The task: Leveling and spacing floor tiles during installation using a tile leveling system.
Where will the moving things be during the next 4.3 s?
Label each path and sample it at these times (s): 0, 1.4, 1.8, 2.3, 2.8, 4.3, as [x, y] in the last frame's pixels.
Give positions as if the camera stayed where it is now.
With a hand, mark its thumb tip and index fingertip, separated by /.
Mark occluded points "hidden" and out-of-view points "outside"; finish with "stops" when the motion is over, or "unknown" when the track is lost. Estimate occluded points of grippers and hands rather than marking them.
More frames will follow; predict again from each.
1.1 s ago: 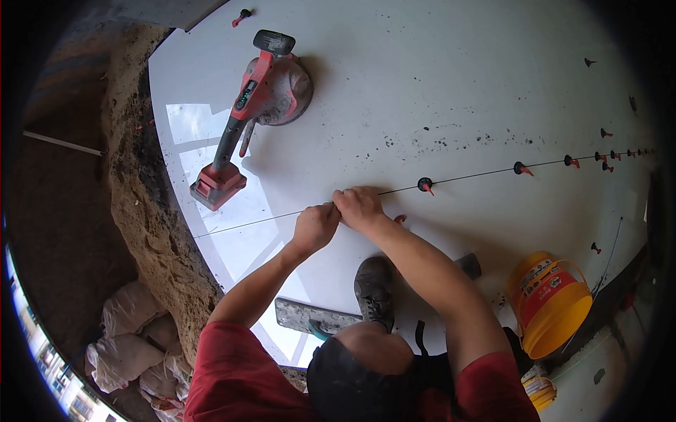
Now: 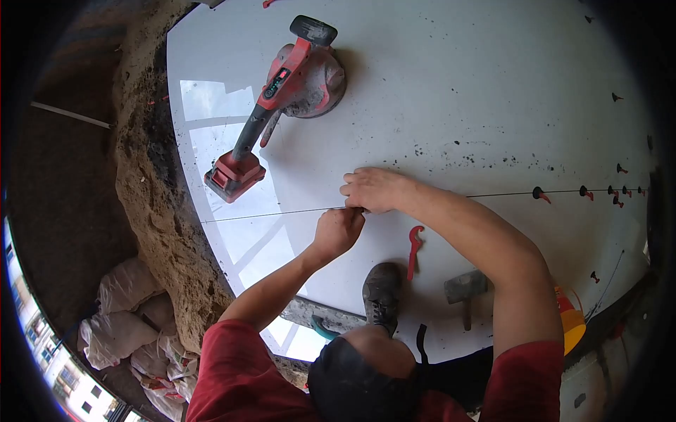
red plastic hook wrench: [413, 251] [421, 247] [371, 209] [369, 205] [366, 205] [397, 254]
left hand: [358, 215]/[357, 219] [363, 242]/[352, 205] [349, 240]/[344, 209] [359, 205]/[352, 230] [362, 205]/[353, 229] [364, 242]/[350, 206]
right hand: [365, 204]/[363, 208] [412, 241]/[420, 236] [370, 202]/[373, 203] [371, 203]/[383, 206] [370, 202]/[379, 206] [402, 251]/[407, 237]

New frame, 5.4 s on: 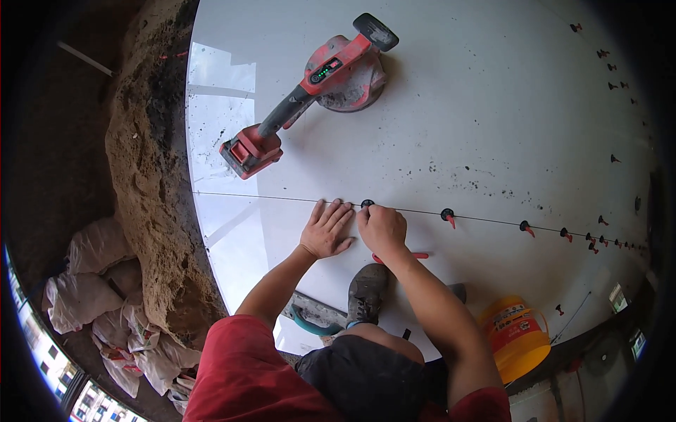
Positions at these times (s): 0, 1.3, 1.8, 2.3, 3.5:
black tile leveler with red stem: [367, 206] [480, 295] [474, 310] [449, 329] [420, 329]
left hand: [351, 240]/[351, 209] [399, 234]/[403, 214] [349, 290]/[332, 269] outside/[238, 419] [382, 245]/[386, 208]
right hand: [364, 209]/[369, 220] [482, 317]/[478, 316] [480, 334]/[474, 329] [468, 342]/[466, 337] [435, 332]/[434, 330]

